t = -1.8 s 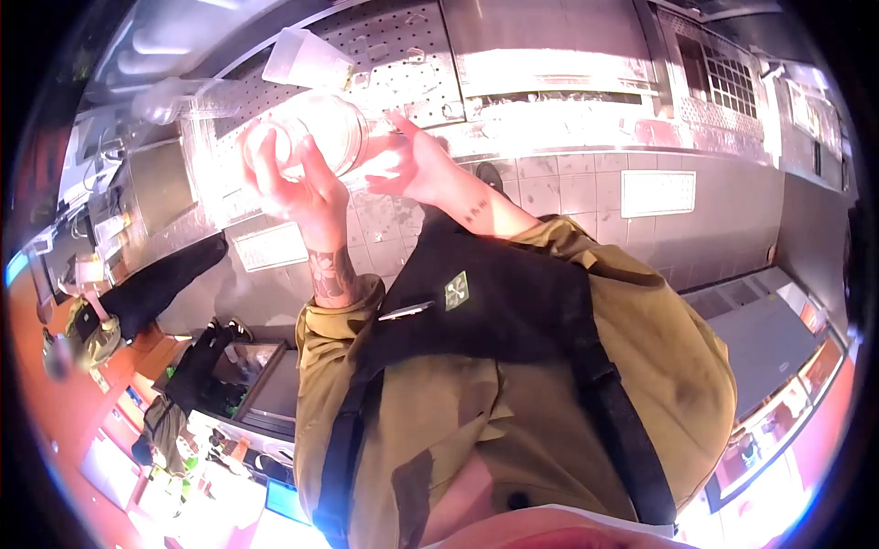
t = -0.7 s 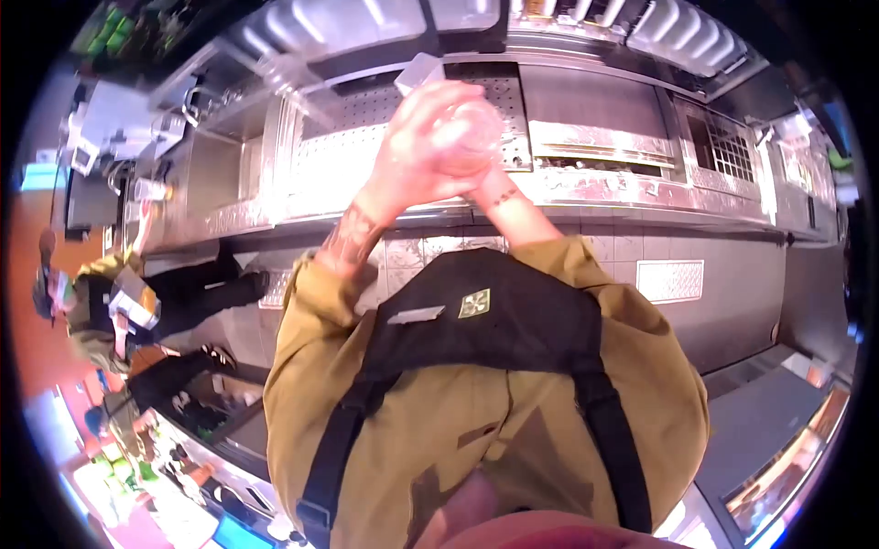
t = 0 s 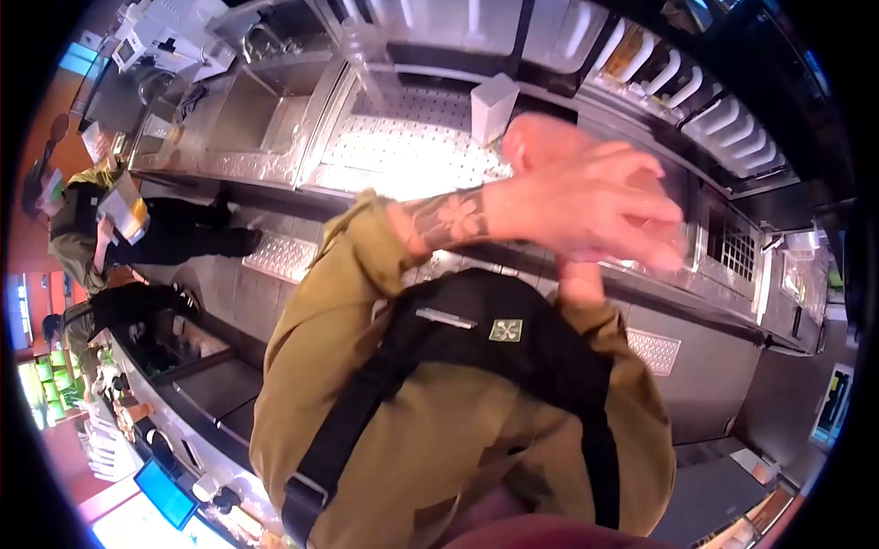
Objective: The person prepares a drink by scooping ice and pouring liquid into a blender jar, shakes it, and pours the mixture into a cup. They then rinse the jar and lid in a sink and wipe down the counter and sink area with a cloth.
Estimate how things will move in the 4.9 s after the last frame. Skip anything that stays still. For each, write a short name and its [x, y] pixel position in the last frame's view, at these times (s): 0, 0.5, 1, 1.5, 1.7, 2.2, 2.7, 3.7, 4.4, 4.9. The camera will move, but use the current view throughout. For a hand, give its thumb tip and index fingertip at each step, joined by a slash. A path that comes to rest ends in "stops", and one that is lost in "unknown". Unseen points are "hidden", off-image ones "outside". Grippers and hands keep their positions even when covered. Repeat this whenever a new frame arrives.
clear shaker jar: [549, 148] [533, 157] [521, 294] [467, 358] [471, 347] [480, 345] hidden hidden [315, 194] [274, 195]
clear domed shaker lid: [635, 213] [623, 229] [560, 416] [536, 415] [501, 430] [466, 441] hidden hidden [300, 150] [295, 143]
square translucent plastic cup: [492, 107] [492, 107] [492, 107] [492, 107] [492, 107] [492, 107] [474, 161] [354, 189] hidden hidden
left hand: [612, 242]/[635, 243] [606, 314]/[621, 317] [538, 455]/[555, 455] [507, 471]/[517, 481] [527, 453]/[532, 458] [486, 421]/[481, 445] [489, 309]/[557, 276] [278, 197]/[285, 157] [291, 195]/[294, 188] [291, 188]/[293, 182]
right hand: [517, 137]/[531, 120] [522, 165]/[536, 146] [520, 275]/[537, 250] unknown

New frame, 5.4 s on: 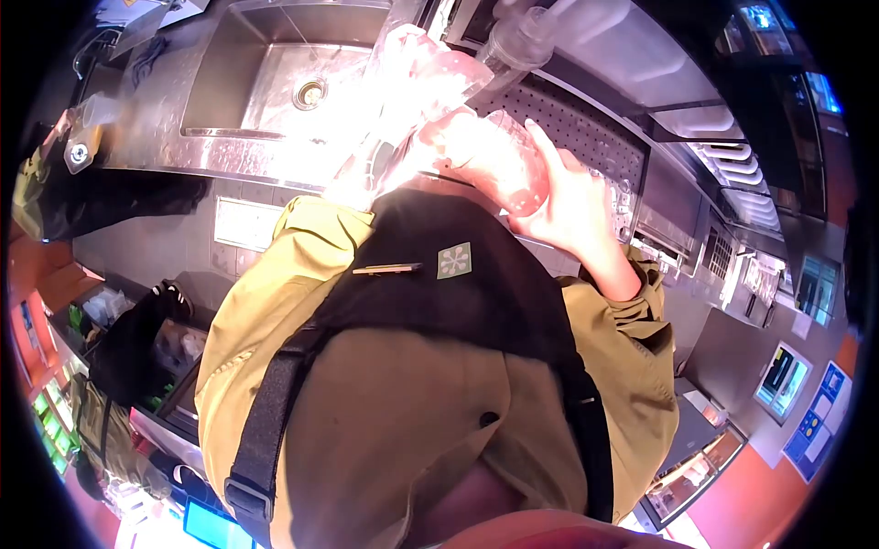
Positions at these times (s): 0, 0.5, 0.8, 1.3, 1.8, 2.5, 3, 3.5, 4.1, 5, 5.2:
clear shaker jar: [483, 155] [488, 153] [488, 151] [486, 149] [486, 147] [479, 130] [491, 144] [382, 61] [324, 109] hidden hidden
clear domed shaker lid: [442, 75] [441, 77] [440, 72] [443, 72] [441, 70] [431, 64] [505, 101] [310, 18] hidden hidden hidden
square translucent plastic cup: hidden hidden hidden hidden hidden hidden hidden hidden hidden [241, 210] [154, 333]
left hand: [435, 133]/[428, 120] [435, 123]/[426, 107] [438, 92]/[429, 76] [444, 57]/[432, 37] [440, 63]/[426, 40] [431, 71]/[416, 43] [524, 83]/[499, 33] [380, 68]/outside [308, 83]/[295, 42] [233, 246]/[202, 202] [159, 350]/[131, 343]
right hand: [524, 209]/[538, 123] [521, 202]/[539, 116] [526, 205]/[533, 115] [507, 192]/[531, 111] [515, 191]/[525, 110] [518, 176]/[491, 88] [489, 188]/[523, 115] [392, 95]/outside [505, 215]/[513, 196] [413, 165]/[409, 158] [293, 217]/[285, 201]

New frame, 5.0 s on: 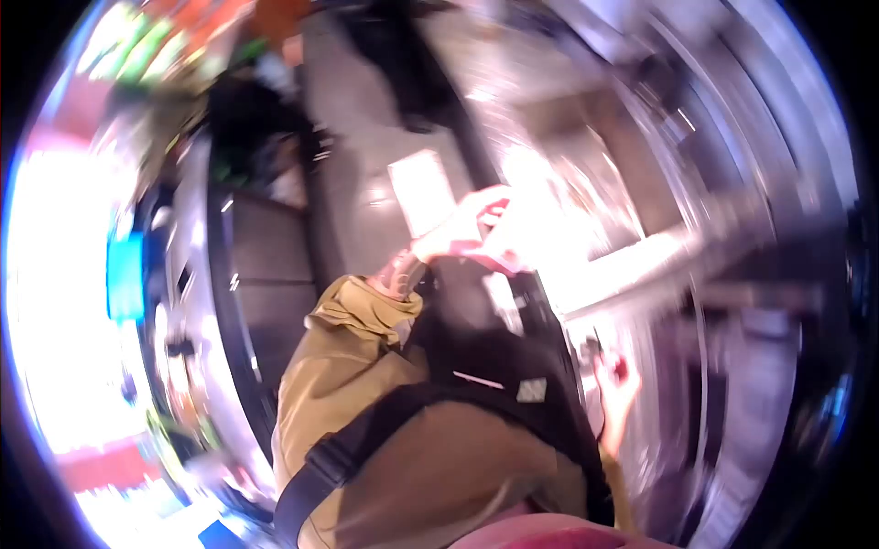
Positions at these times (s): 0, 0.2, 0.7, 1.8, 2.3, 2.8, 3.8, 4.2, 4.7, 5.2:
square translucent plastic cup: [519, 236] [305, 166] [173, 171] hidden hidden hidden hidden hidden hidden hidden
bunch of loose ice cubes: [643, 474] [643, 474] [643, 474] [643, 474] [643, 474] [643, 474] [604, 294] [605, 188] stops
left hand: [503, 256]/[517, 197] [314, 185]/[299, 144] [173, 168]/[163, 171] [470, 251]/[479, 249] [669, 397]/[672, 372] [700, 423]/[709, 409] [630, 308]/[647, 301] [620, 190]/[626, 175] [540, 143]/[519, 119] [589, 243]/[591, 232]
right hand: [613, 352]/[615, 344] [515, 274]/[523, 257] [311, 169]/[318, 159] outside unknown

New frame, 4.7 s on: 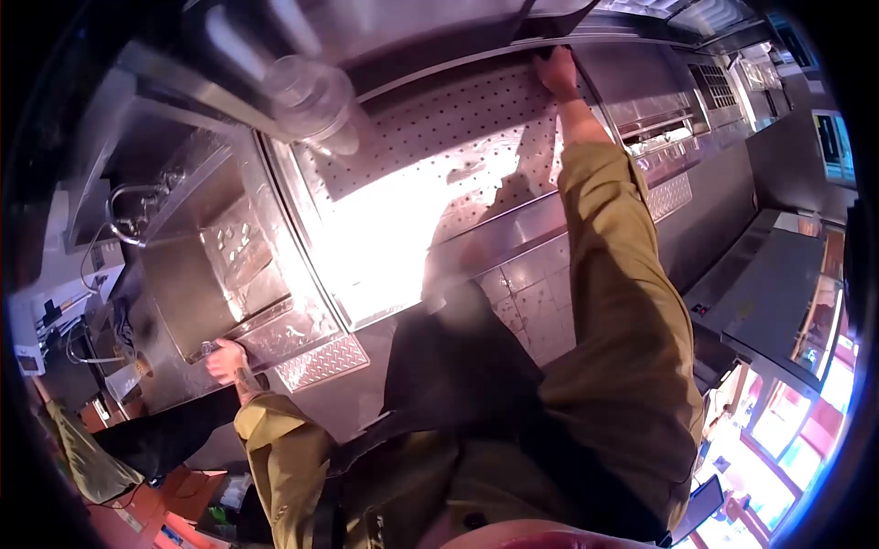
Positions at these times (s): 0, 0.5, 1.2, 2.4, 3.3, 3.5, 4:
sliding steel ice bin lid: [636, 89] [636, 89] [636, 89] [636, 89] [649, 85] [638, 83] [652, 72]
left hand: [215, 336]/[202, 357] [268, 327]/[261, 314] [289, 303]/[274, 303] [235, 296]/[209, 289] [635, 124]/[633, 112] [615, 109]/[619, 99] [612, 85]/[601, 74]
right hand: [528, 49]/[547, 41] [396, 214]/[401, 190] [696, 143]/[700, 148] [233, 245]/[240, 226] [693, 193]/[693, 188] [683, 132]/[680, 129] [616, 133]/[609, 131]

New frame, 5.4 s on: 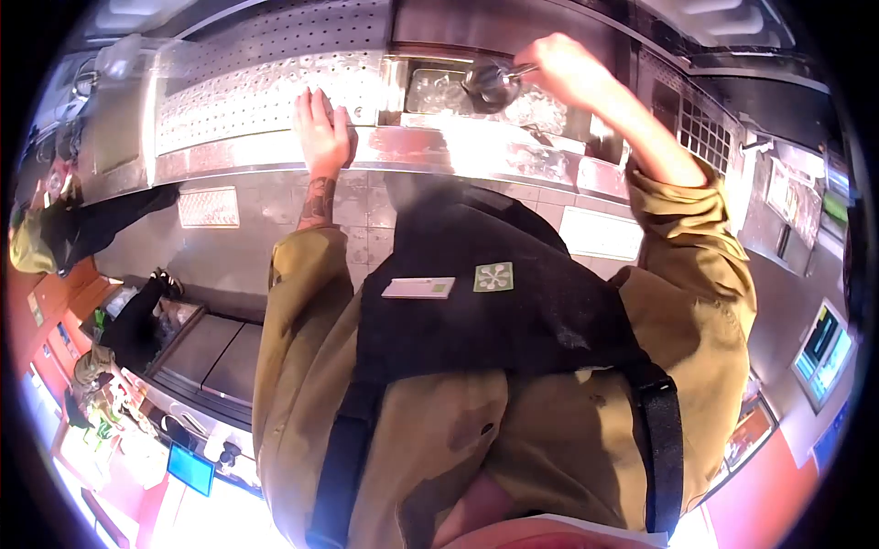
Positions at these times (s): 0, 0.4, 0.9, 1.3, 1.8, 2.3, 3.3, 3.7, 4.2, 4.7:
metal ice scoop: [493, 85] [530, 81] [555, 106] [483, 82] [443, 86] hidden hidden hidden hidden hidden
sliding steel ice bin lid: [488, 23] [488, 23] [488, 23] [488, 23] [498, 30] [489, 51] stops
right hand: [529, 79]/[522, 61] [565, 62]/[552, 60] [602, 96]/[584, 85] [533, 77]/[526, 61] [473, 45]/[490, 42] [458, 108]/[489, 120] [135, 197]/[126, 181] [107, 199]/[101, 191] [122, 58]/[126, 44] [149, 99]/[144, 105]

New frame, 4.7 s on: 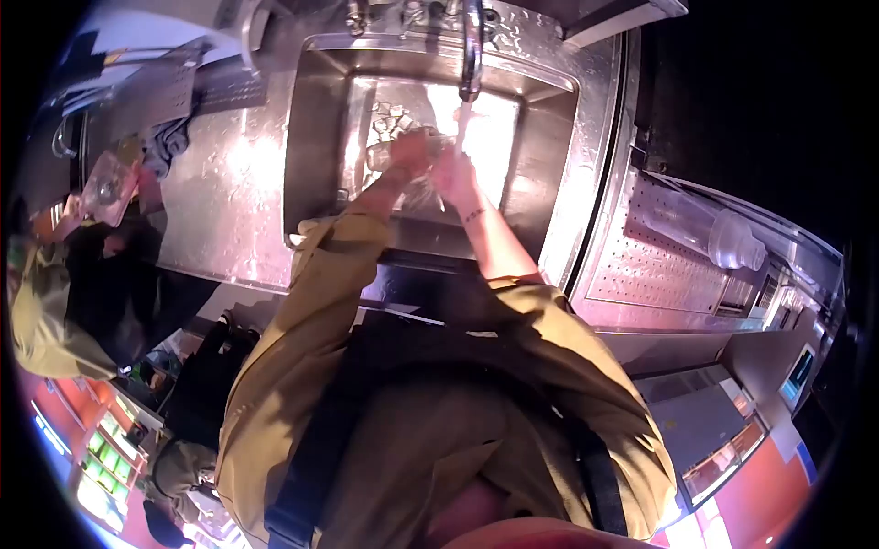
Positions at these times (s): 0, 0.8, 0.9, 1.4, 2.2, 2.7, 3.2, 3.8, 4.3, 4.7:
clear shaker jar: [423, 155] [471, 152] [469, 146] [456, 158] [420, 148] [474, 173] [629, 247] [680, 218] stops
clear domed shaker lid: hidden hidden hidden hidden hidden hidden [444, 141] [448, 155] [440, 205] [460, 180]
left hand: [435, 153]/[427, 139] [477, 185]/[468, 128] [486, 181]/[472, 120] [478, 189]/[478, 134] [415, 126]/[408, 117] [422, 141]/[433, 144] [456, 152]/[453, 151] [466, 155]/[476, 158] [435, 192]/[445, 188] [461, 189]/[467, 180]
right hand: [452, 148]/[444, 155] [467, 187]/[499, 139] [473, 176]/[499, 132] [481, 213]/[503, 158] [501, 220]/[538, 186] [500, 228]/[553, 183] [644, 275]/[698, 263] [615, 244]/[635, 240] [449, 191]/[431, 183] [506, 193]/[526, 186]

